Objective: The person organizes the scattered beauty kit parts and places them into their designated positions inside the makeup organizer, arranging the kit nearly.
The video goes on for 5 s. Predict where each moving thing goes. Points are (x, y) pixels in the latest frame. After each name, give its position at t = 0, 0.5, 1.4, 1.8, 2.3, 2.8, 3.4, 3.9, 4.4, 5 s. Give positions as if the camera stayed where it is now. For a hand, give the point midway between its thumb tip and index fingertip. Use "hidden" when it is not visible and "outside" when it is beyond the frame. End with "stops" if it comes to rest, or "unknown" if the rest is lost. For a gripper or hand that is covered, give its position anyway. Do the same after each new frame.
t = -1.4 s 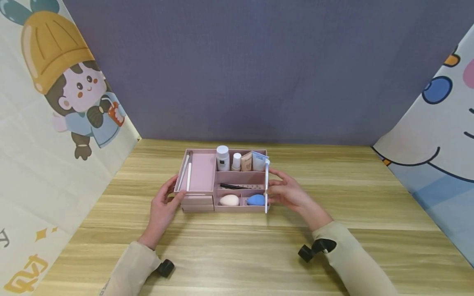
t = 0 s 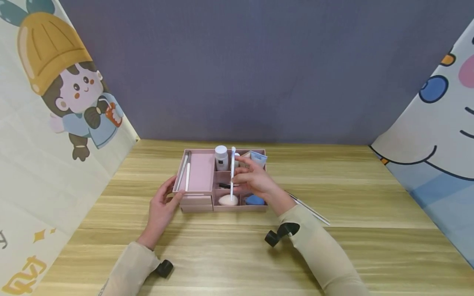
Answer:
white makeup brush with pale bristles: (233, 173) (220, 170) (199, 163) (196, 165) (196, 171) stops
right hand: (235, 168) (222, 163) (200, 157) (196, 162) (196, 166) (194, 168) (193, 165) (220, 173) (247, 189) (280, 195)

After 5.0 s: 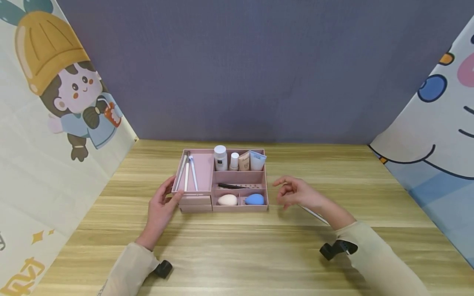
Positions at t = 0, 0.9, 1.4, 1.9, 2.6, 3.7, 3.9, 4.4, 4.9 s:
white makeup brush with pale bristles: (308, 210) (308, 210) (306, 209) (304, 211) (304, 212) (292, 206) (289, 205) (285, 202) (276, 199)
right hand: (279, 194) (301, 202) (303, 204) (299, 206) (297, 207) (292, 198) (291, 197) (287, 195) (280, 192)

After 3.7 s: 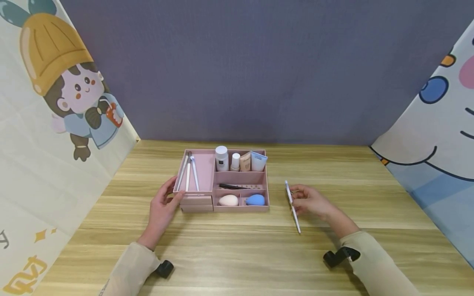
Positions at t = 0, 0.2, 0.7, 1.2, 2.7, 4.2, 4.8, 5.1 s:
white makeup brush with pale bristles: (293, 206) (290, 205) (286, 203) (278, 201) (239, 189) (204, 163) (201, 166) (200, 169)
right hand: (293, 198) (292, 198) (288, 196) (281, 193) (241, 179) (205, 153) (201, 157) (200, 161)

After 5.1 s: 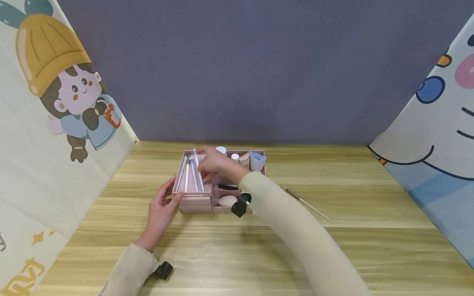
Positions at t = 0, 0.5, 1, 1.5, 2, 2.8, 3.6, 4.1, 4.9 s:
right hand: (198, 162) (197, 164) (199, 166) (210, 173) (230, 186) (265, 191) (295, 192) (303, 196) (306, 203)

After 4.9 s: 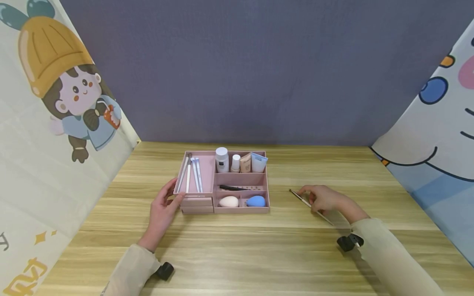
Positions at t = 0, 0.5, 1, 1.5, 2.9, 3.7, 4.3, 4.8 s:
cream makeup brush with dark tip: (311, 206) (311, 206) (311, 205) (303, 199) (289, 190) (274, 181) (251, 177) (238, 178)
right hand: (308, 204) (308, 204) (309, 200) (304, 192) (294, 182) (278, 173) (255, 167) (241, 168)

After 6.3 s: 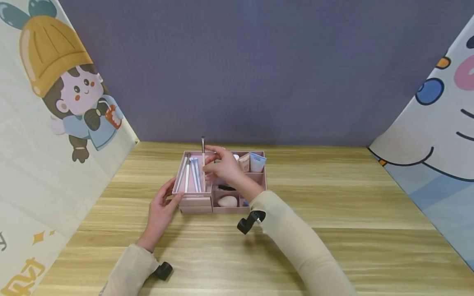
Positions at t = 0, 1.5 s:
cream makeup brush with dark tip: (204, 164) (199, 175)
right hand: (205, 157) (202, 168)

